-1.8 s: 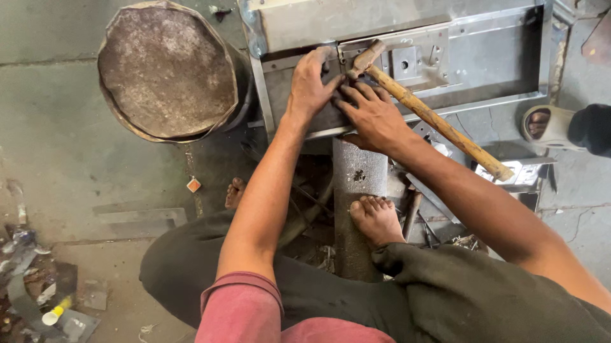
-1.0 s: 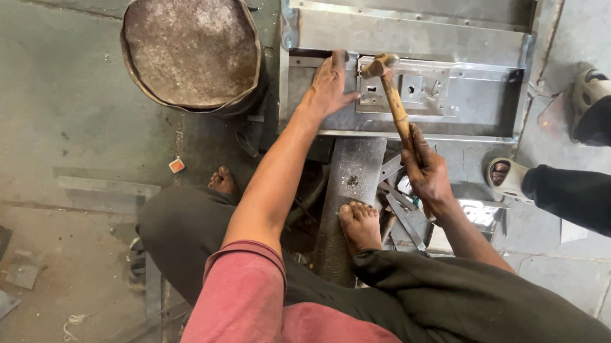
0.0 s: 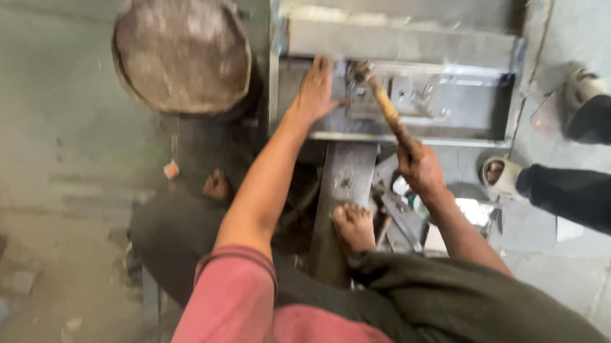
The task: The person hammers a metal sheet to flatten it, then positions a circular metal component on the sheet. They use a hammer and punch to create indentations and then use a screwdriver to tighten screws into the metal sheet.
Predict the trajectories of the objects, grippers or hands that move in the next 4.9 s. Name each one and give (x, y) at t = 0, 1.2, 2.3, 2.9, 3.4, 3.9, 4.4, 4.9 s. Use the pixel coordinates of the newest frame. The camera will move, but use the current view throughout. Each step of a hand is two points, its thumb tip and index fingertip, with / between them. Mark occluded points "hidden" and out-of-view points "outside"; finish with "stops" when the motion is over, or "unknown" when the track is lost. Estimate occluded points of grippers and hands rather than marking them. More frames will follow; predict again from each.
wooden-handled hammer: (393, 119) (392, 122) (406, 122) (370, 87) (376, 83) (390, 87) (404, 118) (397, 123)
left hand: (344, 102)/(327, 54) (347, 119)/(341, 65) stops
right hand: (399, 146)/(398, 118) (394, 151)/(399, 121) (402, 150)/(413, 140) (380, 116)/(386, 107) (381, 116)/(389, 107) (389, 126)/(400, 115) (396, 149)/(406, 144) (402, 154)/(412, 126)

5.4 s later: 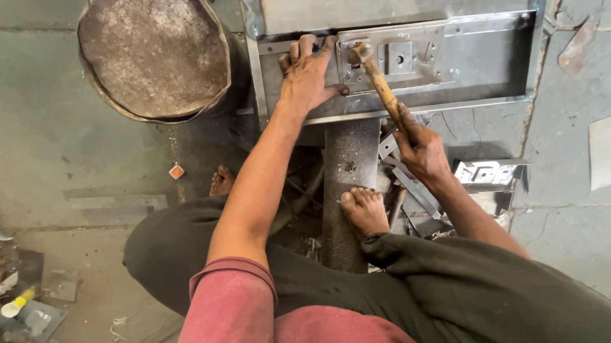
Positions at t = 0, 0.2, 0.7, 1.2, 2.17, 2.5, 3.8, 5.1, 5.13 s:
left hand: (344, 97)/(331, 38) (343, 97)/(330, 40) (318, 54)/(321, 40) (317, 56)/(315, 46) (338, 57)/(333, 43) (337, 58)/(329, 38) (339, 74)/(322, 37) (322, 73)/(319, 57) (321, 73)/(318, 59)

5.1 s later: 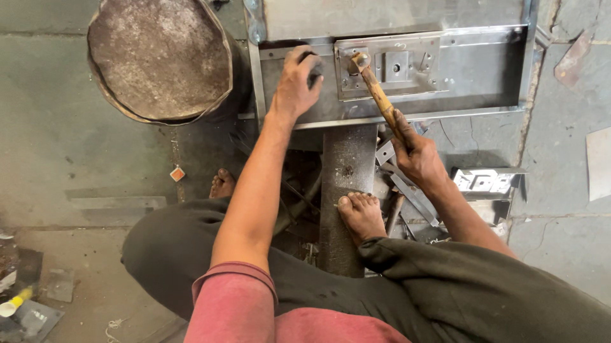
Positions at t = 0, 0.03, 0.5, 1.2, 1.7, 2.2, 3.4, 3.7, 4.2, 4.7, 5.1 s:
wooden-handled hammer: (387, 110) (386, 109) (385, 107) (387, 102) (414, 89) (522, 99) (467, 68) (406, 92) (424, 79) (400, 101) (389, 177)
left hand: (322, 79)/(319, 64) (320, 79)/(318, 66) (319, 51)/(324, 40) (340, 101)/(330, 47) (339, 102)/(331, 44) (342, 97)/(336, 35) (349, 97)/(331, 41) (348, 100)/(331, 43) (348, 87)/(331, 31) (345, 91)/(323, 42) (327, 112)/(324, 85)
right hand: (393, 140)/(396, 110) (393, 141)/(396, 110) (394, 140)/(396, 108) (396, 133)/(396, 98) (408, 139)/(408, 137) (452, 126)/(443, 148) (440, 129)/(437, 125) (417, 124)/(427, 127) (427, 116)/(432, 124) (414, 141)/(421, 142) (408, 180)/(404, 164)

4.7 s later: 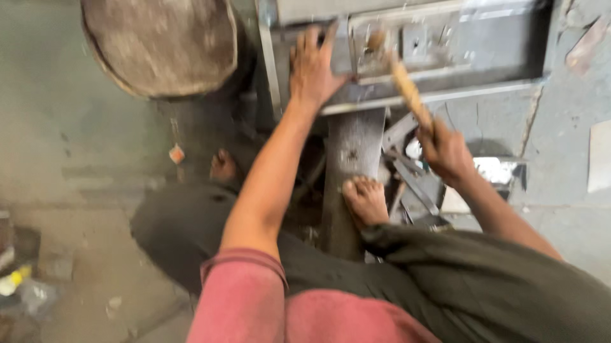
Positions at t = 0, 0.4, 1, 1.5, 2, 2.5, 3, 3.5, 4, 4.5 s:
wooden-handled hammer: (411, 93) (394, 171) (399, 171) (399, 171) (399, 171) (399, 171) (399, 171) (395, 158) (396, 114) (420, 103)
sheet metal panel with lock plate: (409, 27) (409, 27) (419, 43) (449, 34) (447, 35) (428, 44) (418, 45) (417, 40) stops
left hand: (354, 80)/(335, 28) (335, 102)/(333, 73) (324, 102)/(328, 101) (334, 94)/(336, 98) (337, 62)/(347, 60) (329, 103)/(333, 103) (329, 49)/(334, 40) (333, 35)/(334, 35) (331, 46)/(334, 50) (348, 62)/(346, 50)
right hand: (422, 136)/(430, 137) (414, 175)/(410, 159) (369, 162)/(363, 151) (379, 122)/(377, 115) (373, 92)/(383, 83) (401, 101)/(396, 107) (395, 104)/(392, 111) (397, 175)/(395, 164) (409, 145)/(410, 109) (415, 137)/(425, 106)

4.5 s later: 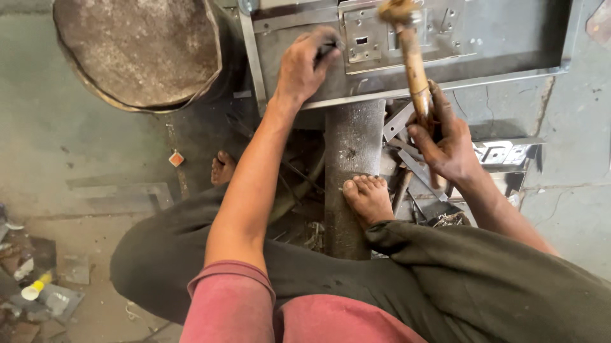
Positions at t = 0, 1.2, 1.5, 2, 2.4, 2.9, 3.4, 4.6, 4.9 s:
wooden-handled hammer: (419, 91) (399, 105) (410, 96) (423, 94) (418, 105) (398, 108) (420, 113) (551, 168) (526, 54)
left hand: (342, 51)/(338, 38) (315, 34)/(322, 26) (338, 64)/(342, 47) (351, 67)/(351, 58) (349, 58)/(350, 51) (335, 50)/(335, 39) (345, 73)/(364, 63) (331, 35)/(329, 28) (329, 35)/(328, 26)
right hand: (415, 128)/(425, 93) (417, 133)/(426, 129) (415, 124)/(424, 125) (419, 124)/(428, 133) (417, 136)/(421, 140) (407, 134)/(419, 129) (418, 144)/(422, 144) (449, 146)/(454, 146) (474, 98)/(486, 107)

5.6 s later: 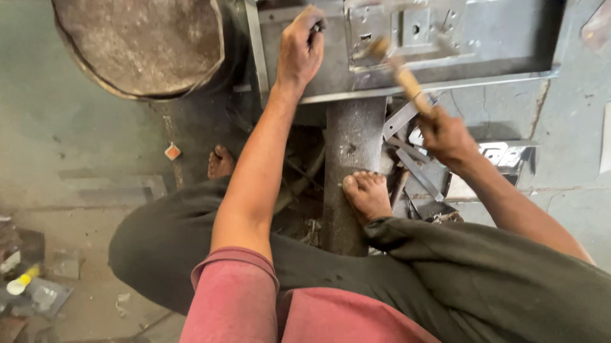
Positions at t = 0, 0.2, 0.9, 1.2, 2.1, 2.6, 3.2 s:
wooden-handled hammer: (414, 92) (454, 89) (397, 142) (410, 152) (419, 157) stops
sheet metal panel with lock plate: (409, 21) (409, 21) (341, 21) (342, 24) (339, 24) outside (341, 19)
left hand: (315, 28)/(319, 20) (337, 61)/(332, 55) (280, 108)/(250, 100) (312, 109)/(304, 97) (319, 102)/(330, 95) (325, 35)/outside (322, 99)/(338, 89)
right hand: (423, 121)/(429, 121) (434, 122)/(440, 131) (405, 150)/(414, 135) (413, 148)/(421, 144) (375, 149)/(372, 139) (394, 23)/(400, 18) (400, 88)/(385, 95)

